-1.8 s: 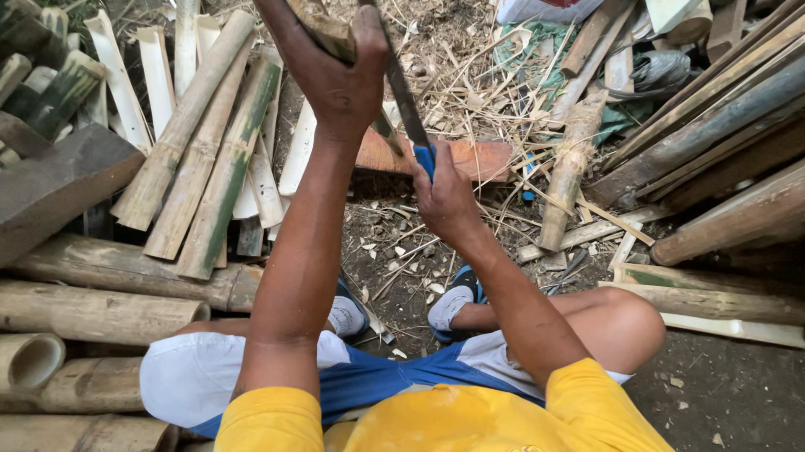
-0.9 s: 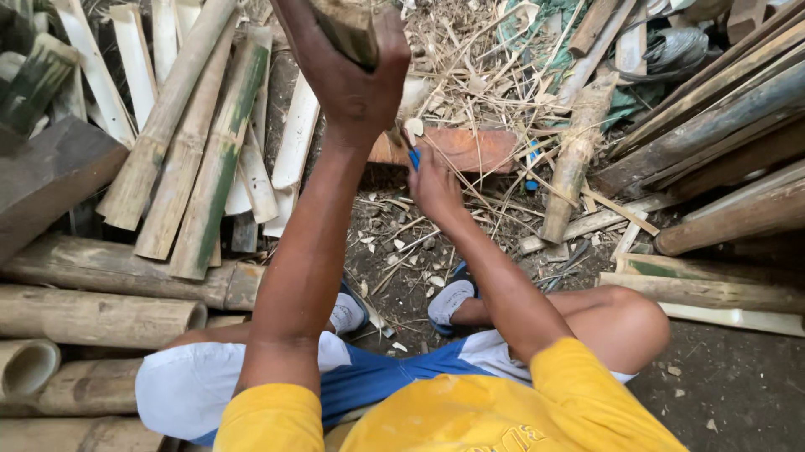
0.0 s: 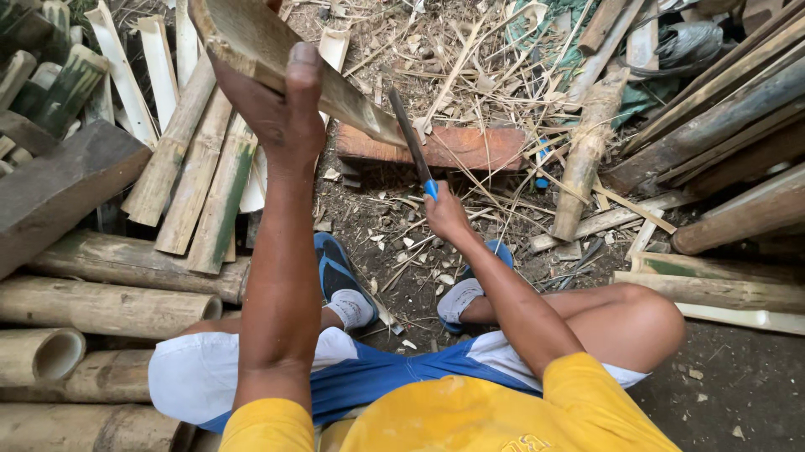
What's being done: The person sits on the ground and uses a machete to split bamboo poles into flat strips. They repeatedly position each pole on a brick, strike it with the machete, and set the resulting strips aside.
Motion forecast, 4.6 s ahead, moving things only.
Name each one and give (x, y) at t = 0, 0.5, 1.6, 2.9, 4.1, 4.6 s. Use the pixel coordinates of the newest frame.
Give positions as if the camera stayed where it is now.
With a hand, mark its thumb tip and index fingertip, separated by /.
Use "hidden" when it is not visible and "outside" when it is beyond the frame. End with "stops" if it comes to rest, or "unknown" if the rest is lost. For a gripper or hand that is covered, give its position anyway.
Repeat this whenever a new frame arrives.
machete with blue handle: (414, 146) (376, 106) (366, 102) (396, 131) (374, 121) (385, 121)
split green bamboo piece with trimmed ends: (308, 75) (319, 69) (296, 76) (331, 92) (314, 104) (320, 99)
left hand: (307, 60)/(223, 23) (338, 69)/outside (316, 70)/(218, 29) (288, 59)/(300, 20) (244, 61)/(256, 25) (258, 48)/(269, 27)
right hand: (425, 195)/(434, 186) (397, 169)/(405, 155) (394, 169)/(402, 155) (415, 197)/(420, 181) (396, 187)/(409, 179) (406, 191)/(414, 187)

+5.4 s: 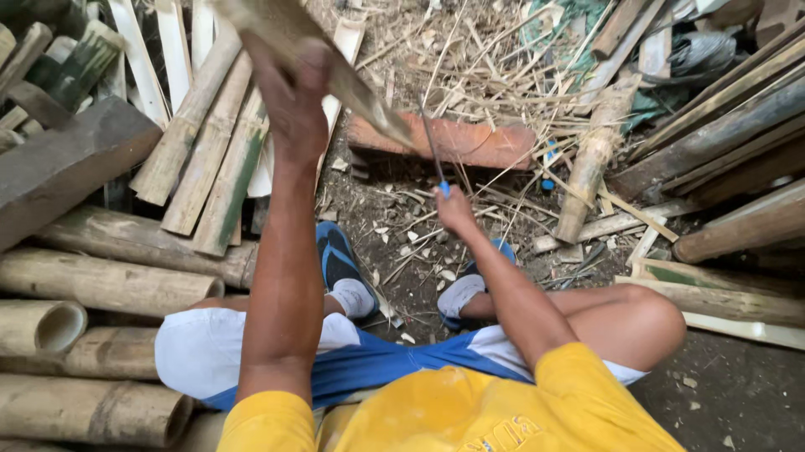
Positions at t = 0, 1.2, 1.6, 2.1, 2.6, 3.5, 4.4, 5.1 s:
machete with blue handle: (434, 153) (421, 103) (432, 145) (431, 153) (449, 152) (421, 127) (405, 103) (433, 80)
split green bamboo piece with trimmed ends: (330, 69) (353, 51) (356, 48) (348, 49) (285, 63) (269, 121) (270, 122) (272, 135)
left hand: (324, 52)/(246, 5) (380, 27)/outside (383, 33)/outside (366, 61)/(274, 18) (348, 84)/(320, 53) (378, 119)/(350, 90) (385, 121)/(360, 94) (384, 126)/(373, 116)
right hand: (436, 188)/(445, 195) (424, 160)/(434, 165) (435, 181)/(442, 189) (436, 197)/(444, 205) (456, 201)/(463, 192) (423, 153)/(430, 151) (421, 150)/(431, 147) (431, 131)/(436, 129)

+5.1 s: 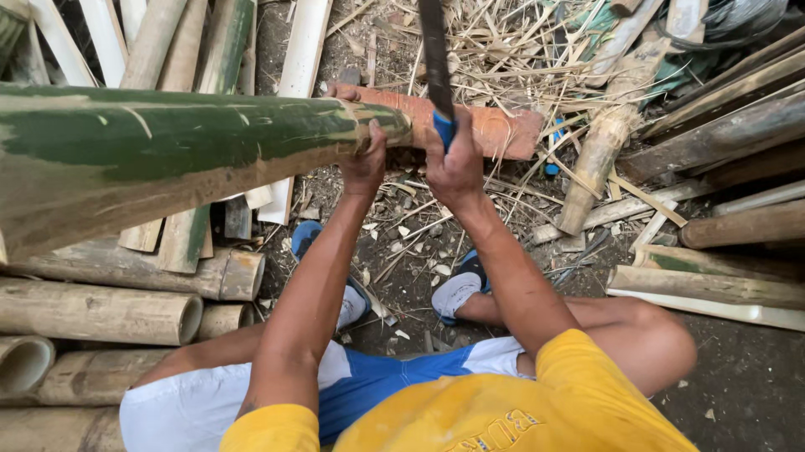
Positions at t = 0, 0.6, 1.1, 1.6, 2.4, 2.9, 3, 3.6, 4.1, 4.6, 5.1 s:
machete with blue handle: (438, 69) (458, 75) (419, 122) (431, 134) (453, 137) (385, 126) (393, 122) (376, 139) (375, 96) (361, 89) (389, 111)
split green bamboo piece with trimmed ends: (239, 141) (242, 150) (233, 175) (296, 179) (423, 54) (308, 117) (285, 132) (245, 137) (281, 144) (245, 149) (229, 136)
left hand: (376, 124)/(363, 111) (378, 128)/(354, 107) (336, 147)/(327, 145) (363, 168)/(354, 126) (439, 98)/(416, 28) (369, 113)/(264, 40) (342, 122)/(217, 42) (307, 132)/(174, 69) (333, 157)/(250, 47) (295, 154)/(191, 67) (275, 145)/(159, 46)
right hand: (434, 135)/(440, 129) (431, 142)/(440, 133) (424, 176)/(435, 176) (426, 182)/(436, 183) (455, 206)/(461, 198) (416, 223)/(427, 199) (416, 206)/(422, 194) (415, 182)/(416, 175) (400, 184)/(410, 166) (387, 163)/(395, 145) (403, 168)/(416, 145)

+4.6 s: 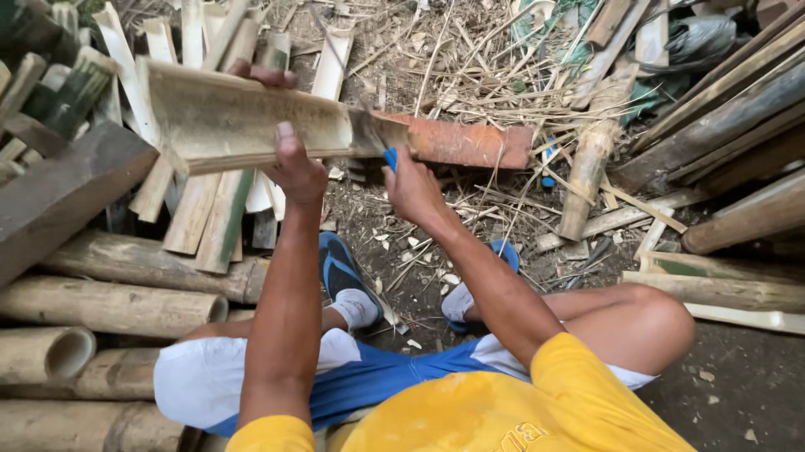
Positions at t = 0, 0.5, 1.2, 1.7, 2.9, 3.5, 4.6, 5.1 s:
machete with blue handle: (362, 110) (388, 132) (411, 124) (404, 117) (427, 154) (415, 153) (414, 155) (401, 122)
split green bamboo piece with trimmed ends: (270, 122) (261, 115) (297, 97) (295, 102) (302, 87) (332, 69) (329, 82) (341, 75)
left hand: (304, 125)/(240, 68) (290, 118)/(223, 59) (267, 97)/(324, 61) (271, 102)/(331, 75) (349, 90)/(239, 57) (374, 66)/(255, 51) (361, 90)/(242, 55) (383, 88)/(271, 35)
right hand: (385, 167)/(392, 154) (402, 178)/(413, 160) (435, 191)/(443, 180) (432, 192)/(441, 178) (436, 206)/(445, 200) (410, 178)/(416, 171) (425, 198)/(434, 187) (424, 195)/(433, 186)

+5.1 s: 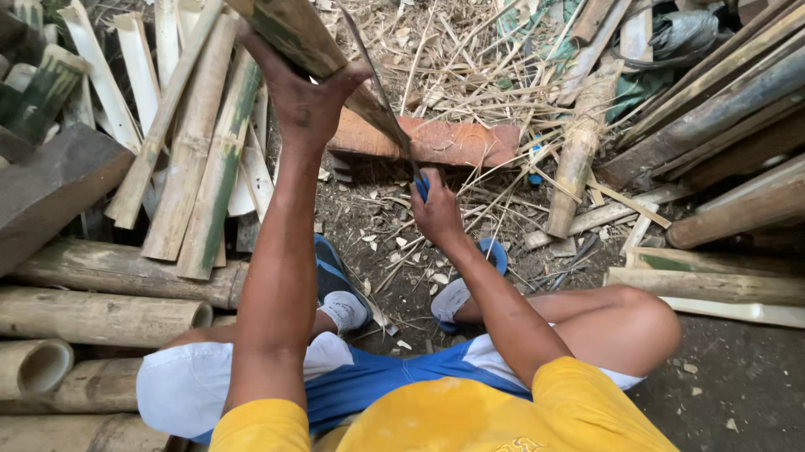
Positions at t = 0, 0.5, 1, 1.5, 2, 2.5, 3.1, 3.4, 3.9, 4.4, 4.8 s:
machete with blue handle: (390, 113) (423, 153) (420, 122) (393, 114) (393, 108) (410, 123) (404, 113) (420, 134) (411, 155) stops
split green bamboo piece with trimmed ends: (327, 63) (270, 80) (256, 88) (245, 141) (243, 139) (246, 133) (250, 129) (248, 99) (592, 140) (745, 304) (710, 283)
left hand: (371, 78)/(252, 20) (360, 106)/(343, 77) (372, 122)/(344, 89) (372, 137)/(358, 121) (374, 132)/(356, 114) (375, 129)/(358, 108) (373, 131)/(350, 109) (370, 124)/(347, 99) (552, 183)/(565, 157) (554, 262)/(567, 244) (507, 235)/(517, 221)
right hand: (414, 187)/(423, 178) (428, 206)/(435, 199) (429, 179)/(436, 172) (410, 162)/(421, 157) (411, 155)/(422, 148) (412, 150)/(423, 146) (414, 163)/(428, 159) (421, 184)/(431, 184) (488, 205)/(533, 193) (619, 284)/(624, 303) (604, 243)/(624, 269)

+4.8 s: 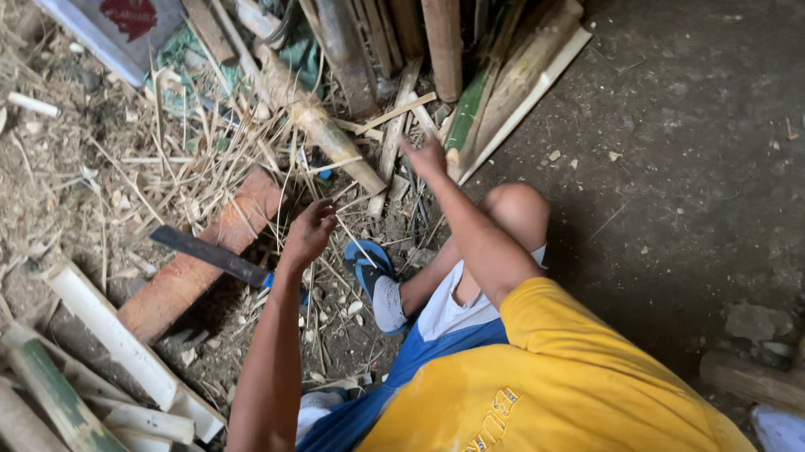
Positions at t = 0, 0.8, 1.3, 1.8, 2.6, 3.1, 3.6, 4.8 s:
machete with blue handle: (220, 259) (247, 215) (234, 224) (202, 272) (159, 356) (169, 276) (186, 250) (74, 331)
split bamboo piece with green stripe: (63, 402) (63, 402) (63, 402) (63, 402) (67, 419) (79, 392) outside outside
reddish brick-like block: (204, 257) (204, 257) (241, 219) (209, 264) (201, 271) stops
left hand: (332, 218)/(329, 200) (241, 279)/(211, 263) (229, 267)/(205, 236) (206, 324)/(169, 310) (171, 414)/(141, 419) (129, 360)/(128, 338) (49, 348)/(32, 338) outside
right hand: (398, 136)/(435, 131) (286, 250)/(286, 225) (266, 252)/(267, 228) (240, 291)/(221, 265) (216, 350)/(214, 344) (238, 293)/(228, 278) (259, 275)/(253, 257) (202, 335)/(208, 319)

